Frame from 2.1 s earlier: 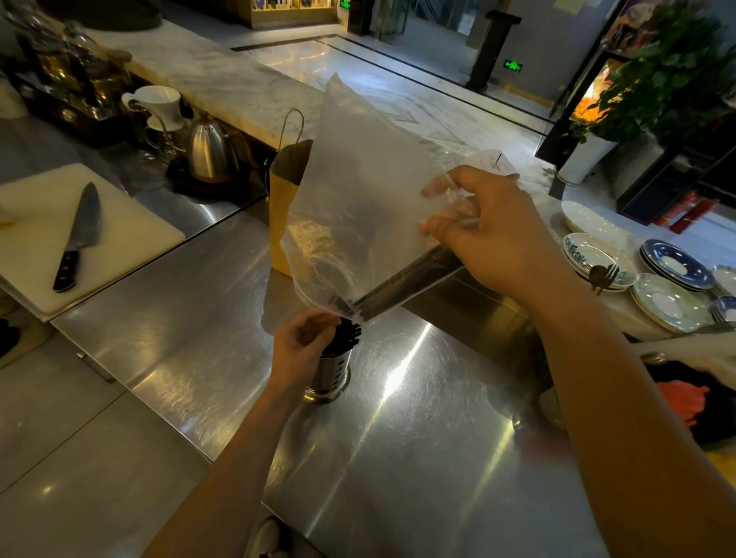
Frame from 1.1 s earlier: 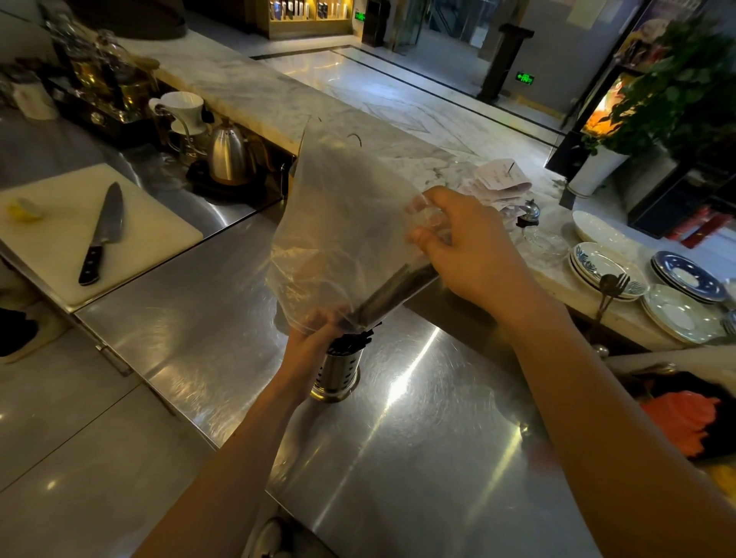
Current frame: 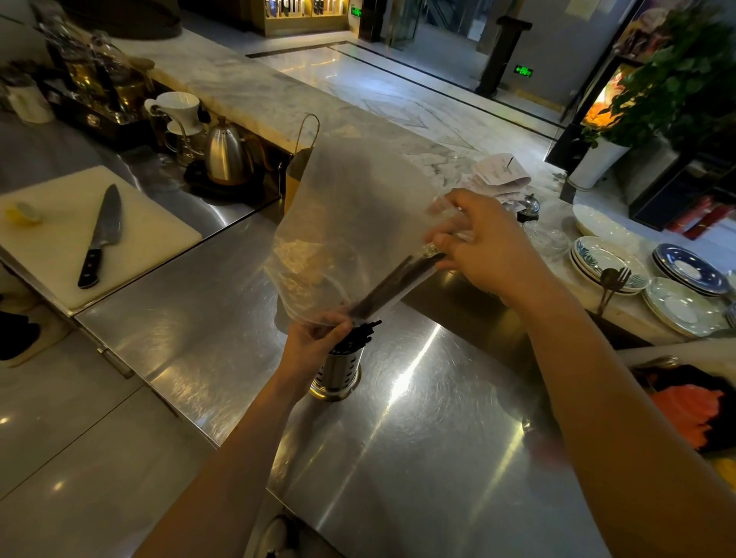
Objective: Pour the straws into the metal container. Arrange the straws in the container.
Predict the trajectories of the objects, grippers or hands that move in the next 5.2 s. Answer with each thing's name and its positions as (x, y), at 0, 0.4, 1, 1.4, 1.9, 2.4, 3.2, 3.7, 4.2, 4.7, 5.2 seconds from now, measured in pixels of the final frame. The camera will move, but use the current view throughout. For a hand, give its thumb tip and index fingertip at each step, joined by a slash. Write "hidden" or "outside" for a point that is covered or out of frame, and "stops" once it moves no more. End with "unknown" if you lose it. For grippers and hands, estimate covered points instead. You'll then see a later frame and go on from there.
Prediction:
clear plastic bag: (351, 230) (350, 230) (350, 226) (351, 221) (362, 217) (377, 204) (403, 202) (447, 223) (468, 273) (460, 391) (438, 399)
bunch of black straws: (389, 290) (385, 296) (367, 314) (357, 323) (352, 331) (350, 329) (352, 329) (356, 331) (358, 330) (352, 328) (344, 325)
left hand: (348, 328)/(350, 324) (340, 334)/(349, 325) (335, 321)/(341, 314) (350, 331)/(346, 319) (358, 334)/(354, 321) (353, 329)/(355, 325) (351, 319)/(353, 314) (356, 314)/(363, 324) (354, 315)/(357, 317) (336, 319)/(336, 311) (339, 320)/(329, 301)
right hand: (437, 232)/(431, 210) (435, 225)/(426, 213) (427, 218)/(414, 204) (437, 214)/(417, 197) (445, 208)/(421, 194) (468, 195)/(447, 179) (501, 209)/(481, 190) (540, 246)/(523, 222) (531, 321)/(522, 308) (491, 416)/(487, 416) (451, 459)/(462, 468)

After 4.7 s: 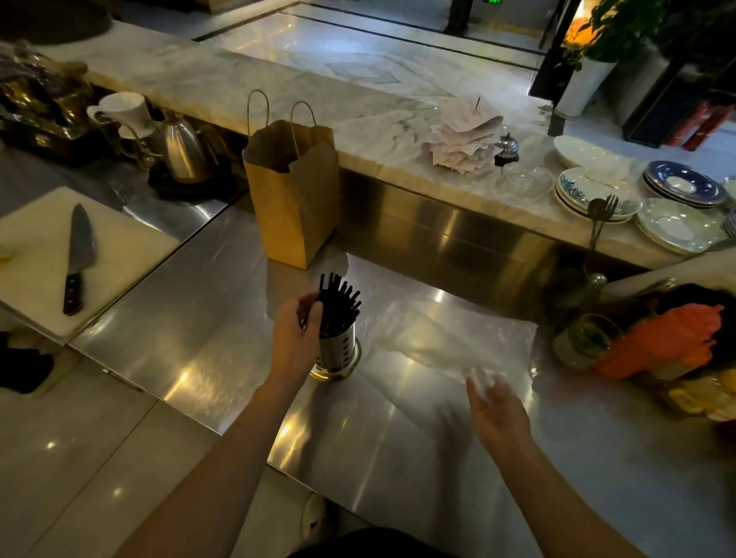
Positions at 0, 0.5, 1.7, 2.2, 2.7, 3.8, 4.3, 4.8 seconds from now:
clear plastic bag: (458, 351) (439, 361) (429, 340) stops
bunch of black straws: (336, 308) (328, 307) (365, 328) (352, 329) (343, 334) (344, 332) (349, 323) (362, 296)
left hand: (318, 303)/(318, 295) (322, 303)/(309, 286) (345, 339)/(335, 306) (348, 331)/(357, 302) (345, 335)/(357, 303) (341, 307)/(345, 285) (373, 319)/(381, 277) (381, 298)/(397, 271)
right hand: (491, 369)/(489, 370) (459, 416)/(472, 422) (372, 336)/(386, 312) (358, 327)/(371, 319) (356, 332)/(366, 313) (386, 304)/(386, 304) (408, 268)/(407, 266) (406, 236)/(405, 235)

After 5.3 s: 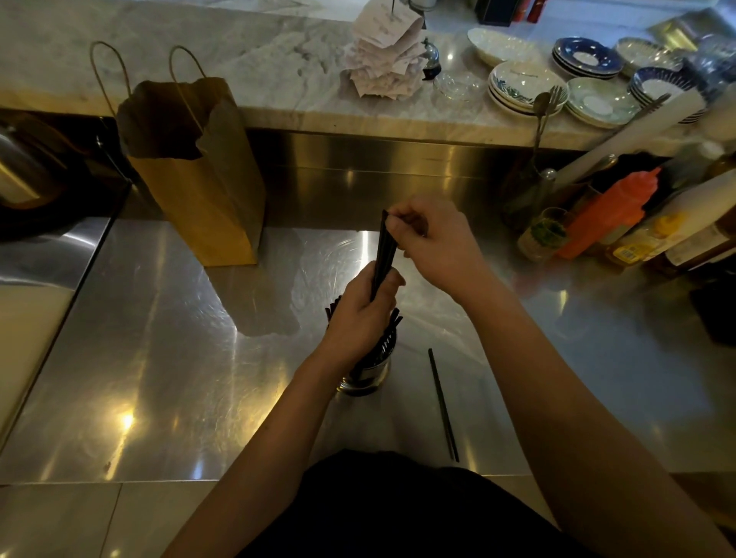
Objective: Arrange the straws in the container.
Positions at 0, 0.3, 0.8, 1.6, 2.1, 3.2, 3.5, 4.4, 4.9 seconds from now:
bunch of black straws: (375, 293) (368, 301) (365, 312) (364, 305) (376, 318) (384, 312) (382, 311) (355, 287) (380, 292)
single black straw: (444, 405) (444, 405) (448, 403) (418, 296) (397, 309) hidden hidden hidden hidden
left hand: (394, 272)/(402, 284) (381, 273)/(396, 276) (373, 281)/(392, 272) (380, 281)/(389, 265) (391, 296)/(404, 281) (401, 301)/(422, 296) (396, 301)/(418, 295) (344, 240)/(360, 231) (389, 266)/(403, 285)
right hand: (391, 219)/(384, 216) (438, 281)/(440, 285) (439, 384)/(448, 386) (413, 291)/(413, 289) (395, 304)/(389, 300) (403, 251)/(397, 244) (449, 191)/(440, 184) (406, 312)/(407, 311) (397, 262)/(396, 227)

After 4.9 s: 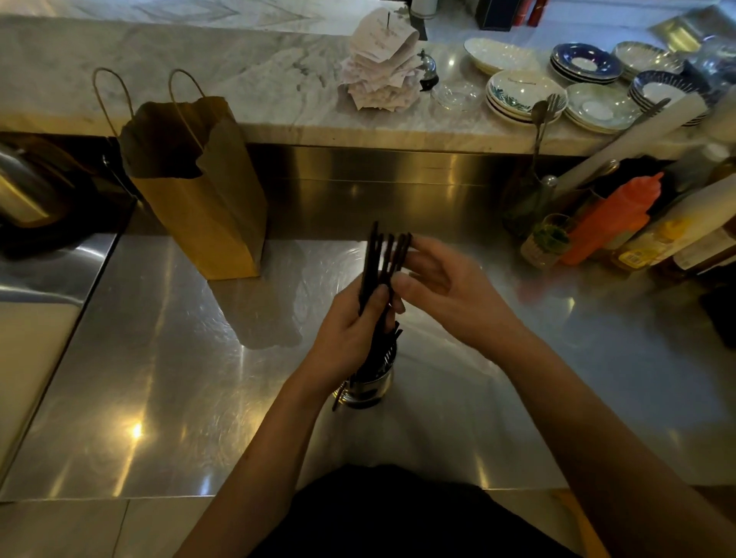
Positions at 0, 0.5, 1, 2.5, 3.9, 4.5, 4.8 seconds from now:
bunch of black straws: (377, 308) (384, 323) (372, 340) (364, 341) (357, 337) (360, 280) (362, 288)
left hand: (386, 282)/(401, 301) (400, 301)/(415, 321) (403, 331)/(415, 330) (345, 322)/(349, 308) (334, 291)/(337, 277) (374, 219)/(354, 181) (372, 237)/(388, 233)
right hand: (393, 279)/(392, 243) (390, 284)/(378, 264) (392, 315)/(379, 307) (372, 314)/(364, 295) (376, 289)/(376, 261) (360, 282)/(350, 283) (361, 285)/(348, 286)

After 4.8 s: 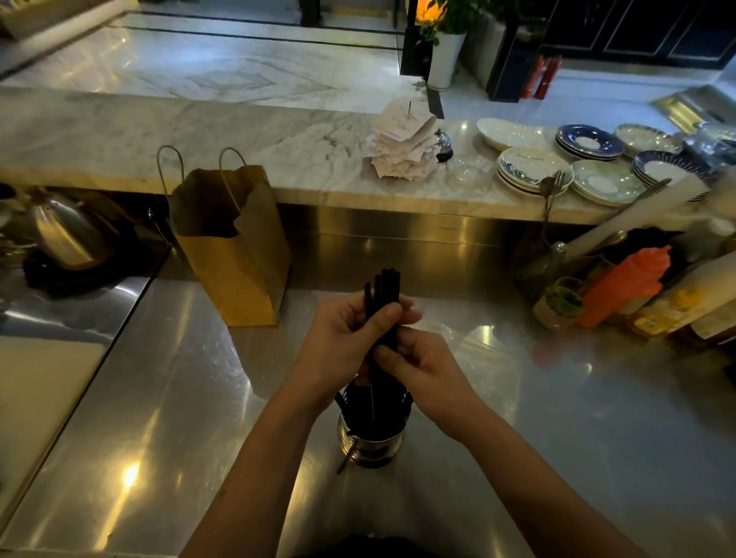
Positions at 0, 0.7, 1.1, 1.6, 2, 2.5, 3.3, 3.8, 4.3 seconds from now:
bunch of black straws: (381, 351) (381, 364) (378, 364) (377, 367) (378, 365) (371, 373) (363, 340) (367, 334) (373, 339)
left hand: (393, 306)/(407, 301) (399, 320)/(413, 310) (398, 320)/(413, 312) (400, 325)/(416, 315) (408, 325)/(423, 319) (403, 338)/(418, 337) (357, 274)/(369, 268) (376, 286)/(397, 281) (391, 293)/(412, 294)
right hand: (379, 347)/(367, 347) (407, 292)/(393, 268) (404, 285)/(392, 265) (401, 287)/(391, 276) (416, 270)/(413, 267) (520, 249)/(519, 247) (398, 356)/(395, 346) (419, 294)/(415, 282) (404, 266)/(394, 251)

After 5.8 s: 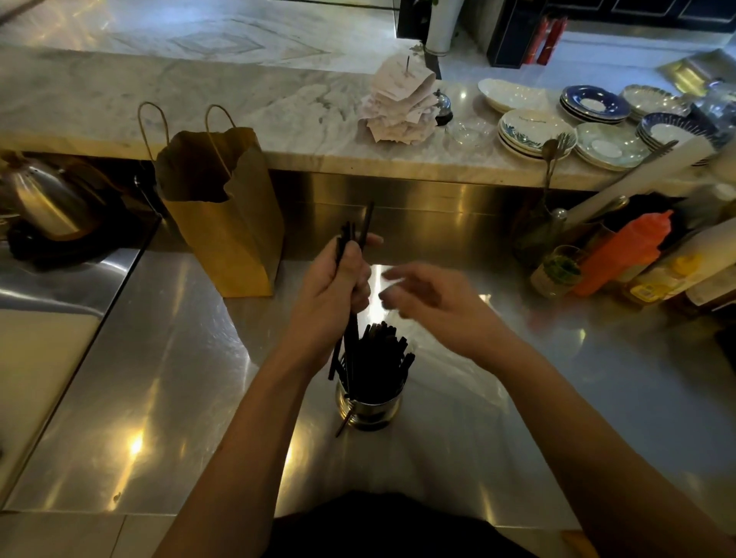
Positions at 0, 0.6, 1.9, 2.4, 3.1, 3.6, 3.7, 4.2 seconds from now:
bunch of black straws: (353, 316) (374, 350) (378, 365) (372, 362) (372, 365) (371, 368) (371, 369) (376, 368)
left hand: (357, 247)/(382, 247) (379, 310)/(394, 307) (367, 332)/(366, 310) (368, 363)/(363, 326) (359, 345)/(361, 321) (351, 360)/(335, 327) (346, 365)/(332, 333) (368, 372)/(350, 334)
right hand: (388, 293)/(382, 272) (384, 348)/(380, 353) (400, 335)/(398, 331) (394, 351)/(394, 348) (379, 347)/(383, 314) (388, 349)/(392, 318) (392, 351)/(398, 317) (392, 374)/(405, 327)

